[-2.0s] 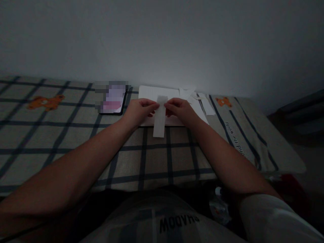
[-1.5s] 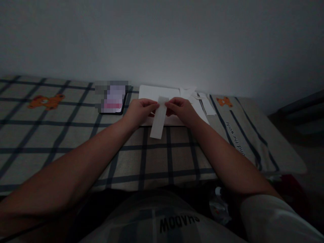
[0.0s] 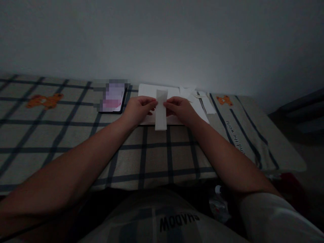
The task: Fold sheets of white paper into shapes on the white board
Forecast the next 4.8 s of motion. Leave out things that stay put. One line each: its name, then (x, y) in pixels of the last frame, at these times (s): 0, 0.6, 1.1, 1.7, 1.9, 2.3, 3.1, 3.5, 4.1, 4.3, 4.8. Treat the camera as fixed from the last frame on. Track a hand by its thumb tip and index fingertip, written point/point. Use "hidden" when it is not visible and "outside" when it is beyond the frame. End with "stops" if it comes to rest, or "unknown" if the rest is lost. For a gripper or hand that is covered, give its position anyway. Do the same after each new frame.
white pleated paper sheet: (161, 110) (164, 106) (164, 102) (164, 98) (160, 93) (161, 93) (164, 88) (164, 95) (159, 95) stops
left hand: (158, 103)/(158, 105) (159, 105)/(158, 105) (160, 104)/(159, 105) (160, 105)/(159, 106) (157, 103)/(156, 104) (157, 103)/(156, 104) (161, 107)/(158, 110) (160, 103)/(157, 97) (162, 105)/(157, 93) (160, 105)/(156, 92) (159, 104)/(155, 95)
right hand: (163, 103)/(165, 105) (163, 103)/(164, 105) (162, 103)/(165, 105) (162, 102)/(165, 103) (161, 104)/(163, 103) (160, 104)/(163, 103) (162, 100)/(166, 106) (163, 104)/(168, 110) (158, 110)/(162, 109) (159, 108)/(167, 108) (162, 104)/(168, 103)

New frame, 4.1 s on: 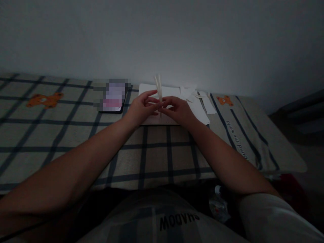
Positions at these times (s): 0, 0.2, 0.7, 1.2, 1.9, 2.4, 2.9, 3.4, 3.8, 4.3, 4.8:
white pleated paper sheet: (159, 95) (159, 96) (160, 96) (159, 96) (161, 99) (161, 108) (165, 119) (162, 115) (162, 121) (161, 112) (161, 112)
left hand: (162, 105)/(158, 92) (161, 105)/(157, 92) (159, 104)/(156, 94) (151, 101)/(153, 97) (162, 103)/(156, 95) (160, 99)/(159, 104) (164, 109)/(162, 113) (161, 107)/(160, 112) (164, 113)/(162, 117) (159, 102)/(158, 107) (159, 102)/(157, 108)
right hand: (159, 110)/(163, 109) (160, 108)/(167, 108) (162, 104)/(169, 103) (171, 103)/(171, 97) (163, 102)/(167, 105) (164, 102)/(166, 105) (169, 97)/(170, 101) (165, 105)/(165, 104) (170, 102)/(171, 102) (167, 98)/(168, 101) (165, 103)/(166, 104)

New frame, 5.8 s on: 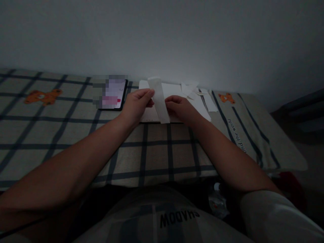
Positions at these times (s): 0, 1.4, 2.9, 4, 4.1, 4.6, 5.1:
white pleated paper sheet: (159, 101) (161, 98) (159, 97) (160, 89) (161, 90) (162, 92) (162, 92)
left hand: (155, 91)/(154, 98) (155, 89)/(156, 93) (156, 96)/(154, 93) (144, 87)/(138, 84) (144, 87)/(138, 83) (145, 90)/(140, 82) (147, 92)/(141, 82)
right hand: (163, 104)/(164, 104) (163, 95)/(161, 101) (161, 100)/(164, 96) (178, 91)/(180, 96) (178, 92)/(180, 97) (179, 94)/(181, 99) (179, 93)/(181, 96)

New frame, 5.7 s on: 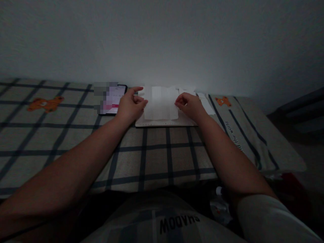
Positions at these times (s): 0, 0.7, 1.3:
white pleated paper sheet: (161, 103) (162, 111) (163, 110)
left hand: (147, 102)/(143, 90) (161, 126)/(163, 116) (159, 115)/(160, 102)
right hand: (176, 105)/(177, 104) (166, 120)/(165, 114) (171, 114)/(168, 114)

